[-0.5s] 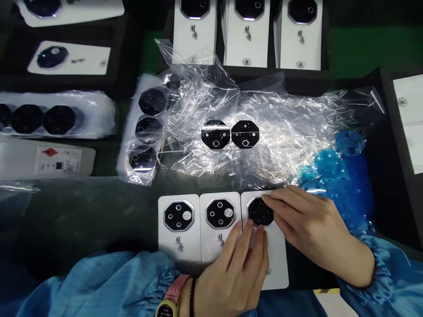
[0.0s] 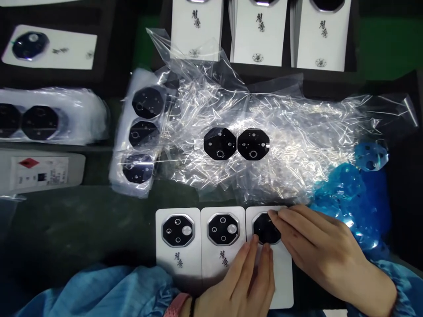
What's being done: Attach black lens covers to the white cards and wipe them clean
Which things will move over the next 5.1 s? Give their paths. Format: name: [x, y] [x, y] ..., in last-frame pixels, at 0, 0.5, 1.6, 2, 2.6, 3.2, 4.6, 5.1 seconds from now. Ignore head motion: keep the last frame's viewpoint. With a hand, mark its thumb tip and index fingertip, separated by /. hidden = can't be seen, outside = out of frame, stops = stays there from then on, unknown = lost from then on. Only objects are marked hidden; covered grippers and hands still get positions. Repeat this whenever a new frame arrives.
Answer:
black octagonal lens cover: [267, 228] [266, 227] [271, 233] [275, 241] [273, 270] [305, 292] [275, 226] [275, 226]
white card with camera frame: [270, 255] [270, 255] [270, 255] [270, 260] [273, 270] [290, 301] [276, 268] [276, 268]
left hand: [266, 283]/[268, 257] [267, 286]/[269, 255] [267, 282]/[272, 258] [272, 282]/[277, 262] [279, 296]/[289, 278] outside outside unknown
right hand: [288, 223]/[267, 224] [287, 228]/[272, 230] [308, 221]/[283, 213] [306, 226]/[295, 228] [309, 281]/[306, 298] [319, 280]/[326, 255] [323, 238]/[326, 244] outside

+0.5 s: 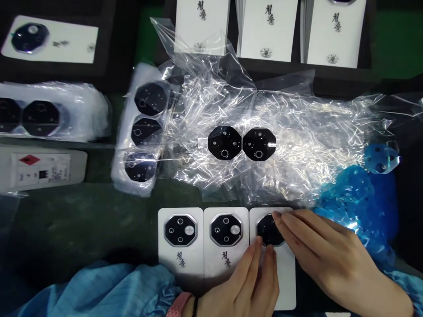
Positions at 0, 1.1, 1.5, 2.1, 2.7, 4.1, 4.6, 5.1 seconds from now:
black octagonal lens cover: [271, 230] [277, 236] [280, 245] [278, 274] [315, 302] [281, 229] stops
white card with camera frame: [273, 257] [273, 257] [274, 262] [277, 272] [297, 308] [281, 271] stops
left hand: [271, 289]/[272, 258] [271, 285]/[276, 261] [276, 285]/[281, 265] [282, 299]/[293, 282] unknown
right hand: [294, 232]/[277, 233] [316, 226]/[289, 216] [314, 230]/[302, 232] [318, 289]/[317, 308] [333, 293]/[338, 263] [337, 247]/[338, 252] outside [247, 169]/[247, 142]

